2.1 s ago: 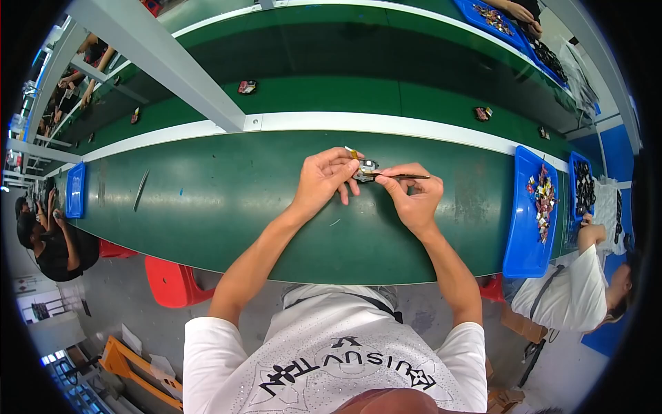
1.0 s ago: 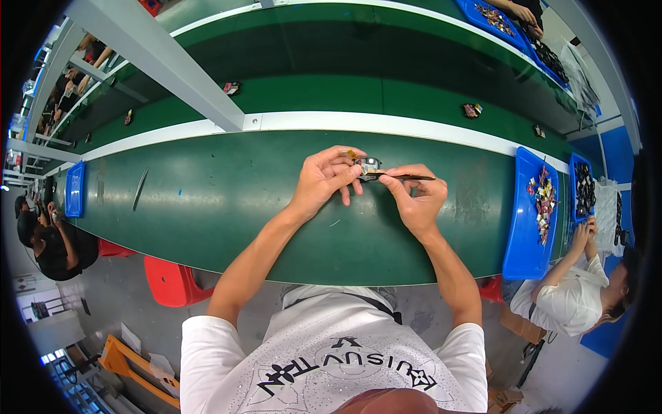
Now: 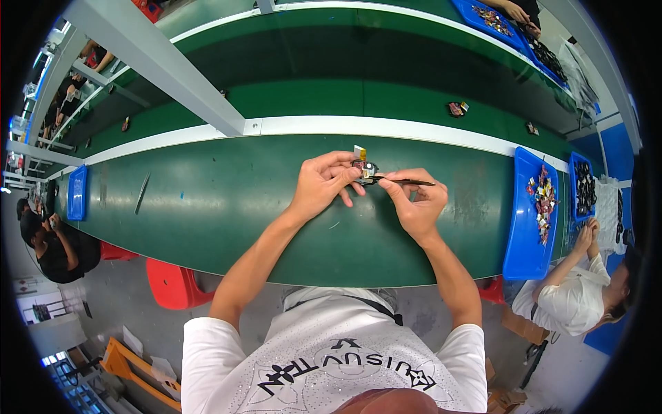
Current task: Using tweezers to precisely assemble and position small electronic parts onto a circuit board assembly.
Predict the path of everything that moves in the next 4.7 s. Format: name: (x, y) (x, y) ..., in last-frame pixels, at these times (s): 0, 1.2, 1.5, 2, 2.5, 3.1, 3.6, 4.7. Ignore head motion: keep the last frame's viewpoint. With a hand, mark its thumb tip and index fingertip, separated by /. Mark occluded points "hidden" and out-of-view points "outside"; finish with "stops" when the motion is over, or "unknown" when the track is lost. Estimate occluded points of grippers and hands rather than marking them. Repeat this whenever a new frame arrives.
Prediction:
black tweezers: (407, 182) (399, 178) (396, 182) (393, 189) (390, 189) (382, 186) (387, 175) (395, 165)
small circuit board assembly with battery: (366, 172) (364, 174) (362, 173) (361, 172) (360, 174) (358, 172) (317, 84) (294, 86)
small circuit board assembly with battery: (457, 109) (457, 109) (457, 109) (457, 109) (457, 109) (457, 109) (457, 109) (394, 150)
left hand: (356, 168)/(360, 156) (356, 172)/(359, 164) (354, 167)/(356, 160) (355, 169)/(357, 161) (356, 169)/(360, 166) (353, 167)/(354, 164) (307, 80)/(306, 79) (362, 124)/(356, 124)
right hand: (384, 179)/(389, 177) (378, 182)/(384, 176) (375, 184)/(382, 178) (373, 185)/(379, 184) (372, 186)/(377, 185) (369, 183)/(372, 180) (374, 174)/(380, 170) (380, 169)/(388, 166)

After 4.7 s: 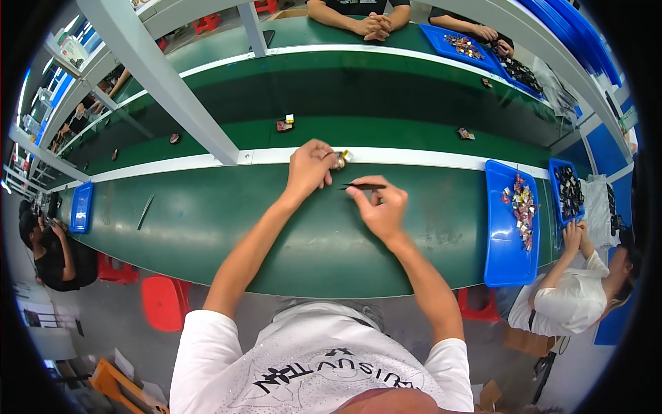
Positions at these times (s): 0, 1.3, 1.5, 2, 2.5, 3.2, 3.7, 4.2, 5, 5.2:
black tweezers: (364, 186) (383, 189) (387, 186) (393, 186) (404, 189) (418, 192) (432, 186) (432, 189) (430, 198) (428, 198)
small circuit board assembly with battery: (339, 160) (349, 188) (352, 187) (359, 189) (371, 191) (389, 190) (406, 188) stops
left hand: (337, 155)/(332, 155) (344, 189)/(343, 182) (346, 190)/(345, 183) (353, 190)/(352, 181) (360, 184)/(366, 180) (377, 181)/(382, 177) (393, 181)/(396, 177) (394, 179)/(396, 174) (400, 183)/(400, 174) (398, 184)/(399, 175)
right hand: (350, 191)/(357, 188) (367, 193)/(373, 189) (372, 189)/(376, 183) (379, 192)/(380, 186) (385, 193)/(389, 189) (400, 193)/(403, 190) (416, 190)/(421, 185) (416, 193)/(420, 187) (414, 197)/(419, 194) (414, 197)/(418, 195)

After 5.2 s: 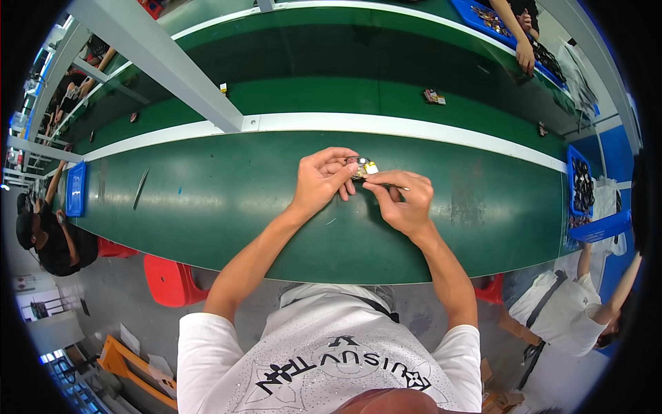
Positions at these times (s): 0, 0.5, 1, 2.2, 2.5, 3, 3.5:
black tweezers: (386, 184) (378, 185) (388, 167) (368, 179) (368, 179) (376, 175) (374, 174)
small circuit board assembly with battery: (363, 169) (358, 168) (340, 94) (276, 92) stops
small circuit board assembly with battery: (433, 96) (433, 96) (433, 96) (385, 119) (344, 169) (335, 173) (336, 170)
left hand: (354, 166)/(357, 156) (353, 163)/(355, 158) (336, 90)/(336, 89) (367, 108)/(362, 111) (331, 157)/(331, 157) (337, 165)/(337, 166) (337, 165)/(337, 164)
right hand: (370, 182)/(373, 180) (365, 182)/(368, 180) (377, 164)/(384, 161) (356, 182)/(362, 177) (350, 184)/(357, 176) (362, 178)/(367, 174) (359, 176)/(366, 170)

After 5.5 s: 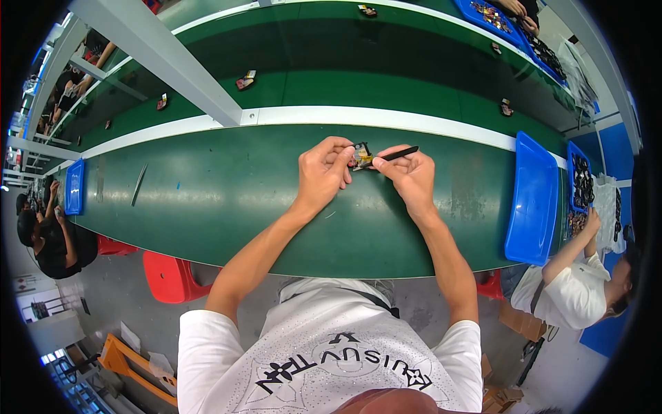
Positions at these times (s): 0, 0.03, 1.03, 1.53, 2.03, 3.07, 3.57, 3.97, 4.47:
black tweezers: (395, 155) (395, 155) (395, 154) (397, 155) (395, 164) (392, 166) (384, 172) stops
right hand: (378, 160)/(381, 155) (378, 159)/(381, 154) (376, 159)/(380, 154) (378, 158)/(382, 151) (374, 165)/(378, 161) (371, 166)/(377, 162) (367, 171)/(371, 166) stops

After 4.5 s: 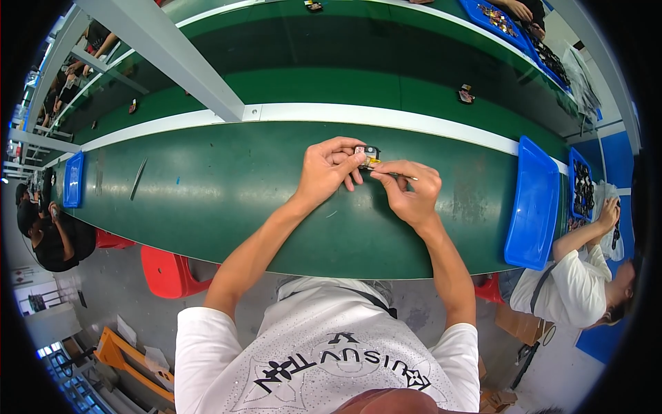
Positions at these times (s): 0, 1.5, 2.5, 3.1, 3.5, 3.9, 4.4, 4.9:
black tweezers: (393, 175) (382, 169) (385, 160) (391, 164) (393, 163) (392, 162) (394, 160) (400, 158)
small circuit board assembly with battery: (367, 157) (273, 76) stops
small circuit board assembly with battery: (465, 95) (465, 95) (375, 140) (348, 160) (350, 160) (354, 160) (354, 161) (361, 159)
left hand: (362, 154)/(365, 148) (404, 76)/(397, 74) (360, 132)/(356, 127) (346, 155)/(346, 151) (347, 155)/(347, 151) (349, 157)/(348, 151) (351, 157)/(350, 151) (352, 155)/(359, 147)
right hand: (378, 171)/(381, 169) (371, 166)/(377, 165) (369, 164)/(377, 159) (376, 165)/(382, 160) (376, 165)/(383, 160) (375, 165)/(380, 161) (379, 163)/(383, 159) (383, 163)/(388, 156)

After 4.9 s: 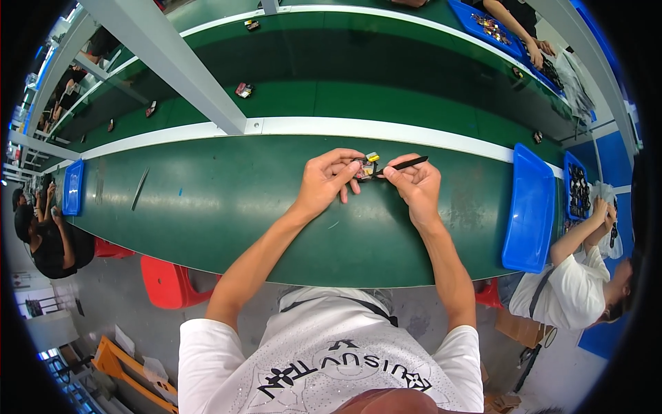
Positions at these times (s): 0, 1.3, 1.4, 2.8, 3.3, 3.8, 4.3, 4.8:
black tweezers: (402, 166) (400, 175) (400, 176) (392, 183) (390, 191) (385, 193) (406, 165) (404, 160)
small circuit board assembly with battery: (367, 169) (368, 171) (368, 172) (364, 171) (367, 172) (365, 174) (343, 100) (324, 97)
left hand: (357, 164)/(363, 156) (356, 163)/(365, 159) (356, 164)/(365, 160) (355, 162)/(362, 161) (361, 170)/(365, 160) (360, 170)/(362, 162) (343, 102)/(340, 97) (362, 177)/(364, 169)
right hand: (387, 171)/(391, 164) (381, 176)/(385, 173) (381, 177)/(385, 173) (376, 182)/(381, 179) (375, 185)/(377, 185) (373, 186)/(373, 188) (391, 164)/(396, 160) (393, 161)/(397, 157)

